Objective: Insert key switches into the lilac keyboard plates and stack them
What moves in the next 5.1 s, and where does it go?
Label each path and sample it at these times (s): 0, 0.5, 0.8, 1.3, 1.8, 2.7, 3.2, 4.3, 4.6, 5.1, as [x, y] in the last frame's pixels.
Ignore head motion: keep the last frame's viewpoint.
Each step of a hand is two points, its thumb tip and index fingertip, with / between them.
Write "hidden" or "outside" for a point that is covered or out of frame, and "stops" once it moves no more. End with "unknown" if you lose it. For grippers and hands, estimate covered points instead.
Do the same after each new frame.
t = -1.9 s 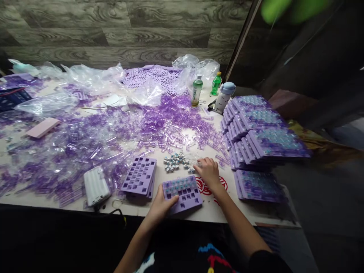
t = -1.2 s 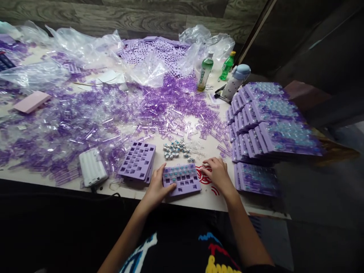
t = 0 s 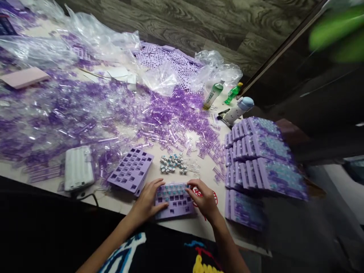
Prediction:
lilac keyboard plate with switches: [175, 200] [171, 199] [170, 199] [172, 196] [172, 193] [173, 194] [176, 192] stops
left hand: [165, 200]/[165, 183] [165, 200]/[168, 195] [164, 200]/[168, 196] [165, 197]/[169, 194] [165, 194]/[169, 190] [166, 194]/[169, 190] [166, 193]/[170, 189] [172, 188]/[172, 173] [173, 187]/[172, 171] [173, 187]/[173, 175]
right hand: [188, 187]/[187, 184] [174, 199]/[172, 195] [174, 198]/[171, 195] [175, 196]/[171, 194] [175, 193]/[172, 190] [177, 195]/[173, 190] [201, 189]/[197, 185] [178, 193]/[173, 190] stops

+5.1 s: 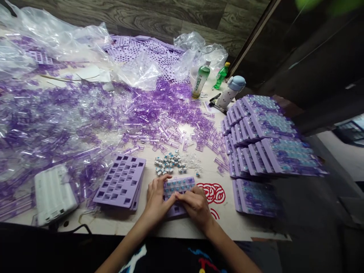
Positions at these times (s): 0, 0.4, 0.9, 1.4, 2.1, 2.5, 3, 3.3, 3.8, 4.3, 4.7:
left hand: [173, 192]/[171, 178] [174, 192]/[172, 183] [173, 193]/[166, 183] [174, 194]/[166, 182] [174, 192]/[165, 177] [171, 191]/[166, 179] [166, 191]/[165, 181] [166, 190]/[165, 181] [168, 200]/[176, 197] [169, 197]/[175, 193] [167, 197]/[174, 193]
right hand: [179, 199]/[175, 195] [180, 199]/[175, 195] [178, 198]/[175, 196] [180, 201]/[174, 194] [205, 176]/[201, 174] [200, 177]/[197, 175] [182, 199]/[178, 193] [183, 197]/[178, 192] [182, 196]/[178, 194] [182, 193]/[178, 192] [187, 189]/[183, 187]

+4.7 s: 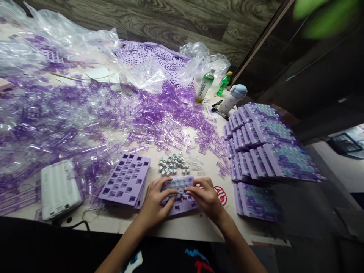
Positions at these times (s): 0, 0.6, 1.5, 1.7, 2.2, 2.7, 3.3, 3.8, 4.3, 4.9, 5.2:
lilac keyboard plate with switches: [178, 195] [179, 197] [179, 198] [179, 198] [181, 200] [180, 195] [178, 196] [178, 195] [181, 198] [187, 200] [189, 199]
left hand: [172, 196]/[178, 193] [169, 197]/[176, 194] [177, 193]/[177, 179] [178, 194]/[175, 181] [179, 193]/[175, 182] [181, 189]/[175, 179] [174, 189]/[177, 181] [175, 188]/[180, 178] [175, 199]/[177, 182] [185, 216]/[181, 185] [190, 214]/[178, 194]
right hand: [192, 189]/[188, 187] [206, 184]/[201, 178] [184, 199]/[179, 195] [184, 200]/[178, 196] [192, 192]/[187, 188] [190, 170]/[187, 167] [189, 197]/[183, 193] [188, 193]/[182, 190] [207, 187]/[202, 184] [184, 208]/[193, 189] [187, 207]/[195, 193]

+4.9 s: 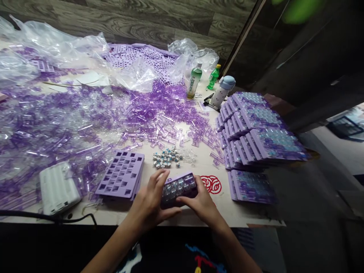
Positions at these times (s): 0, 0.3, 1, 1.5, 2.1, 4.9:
left hand: [177, 204]/[171, 175] [182, 201]/[171, 184] [170, 193]/[171, 172] [174, 189]/[176, 171] [173, 187]/[177, 172] unknown
right hand: [177, 197]/[186, 180] [180, 196]/[187, 183] [200, 179]/[197, 175] [183, 187]/[177, 183] [183, 186]/[179, 183] unknown

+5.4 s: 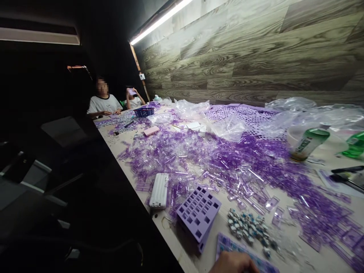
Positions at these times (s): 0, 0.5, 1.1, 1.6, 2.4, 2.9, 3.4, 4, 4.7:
lilac keyboard plate with switches: hidden outside outside outside outside outside [254, 270] stops

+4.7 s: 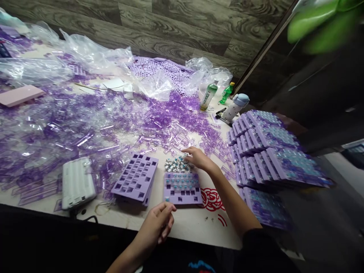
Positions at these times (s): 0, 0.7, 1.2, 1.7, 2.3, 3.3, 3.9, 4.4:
handful of key switches: hidden [182, 157] [179, 157] [189, 154] [223, 181] hidden [215, 197] [215, 197]
blue and white key switch: hidden hidden hidden hidden hidden hidden [184, 215] [183, 192]
left hand: [174, 204]/[174, 213] [177, 209]/[178, 217] [176, 210]/[177, 218] [175, 212]/[176, 220] [186, 215]/[185, 225] [182, 212]/[181, 223] [184, 211]/[183, 221] [180, 218]/[182, 215]
right hand: [185, 159]/[181, 152] [182, 163]/[177, 157] [178, 162]/[174, 160] [189, 155]/[187, 150] [223, 173]/[219, 177] [205, 191]/[204, 188] [185, 219]/[183, 213] [186, 196]/[183, 192]

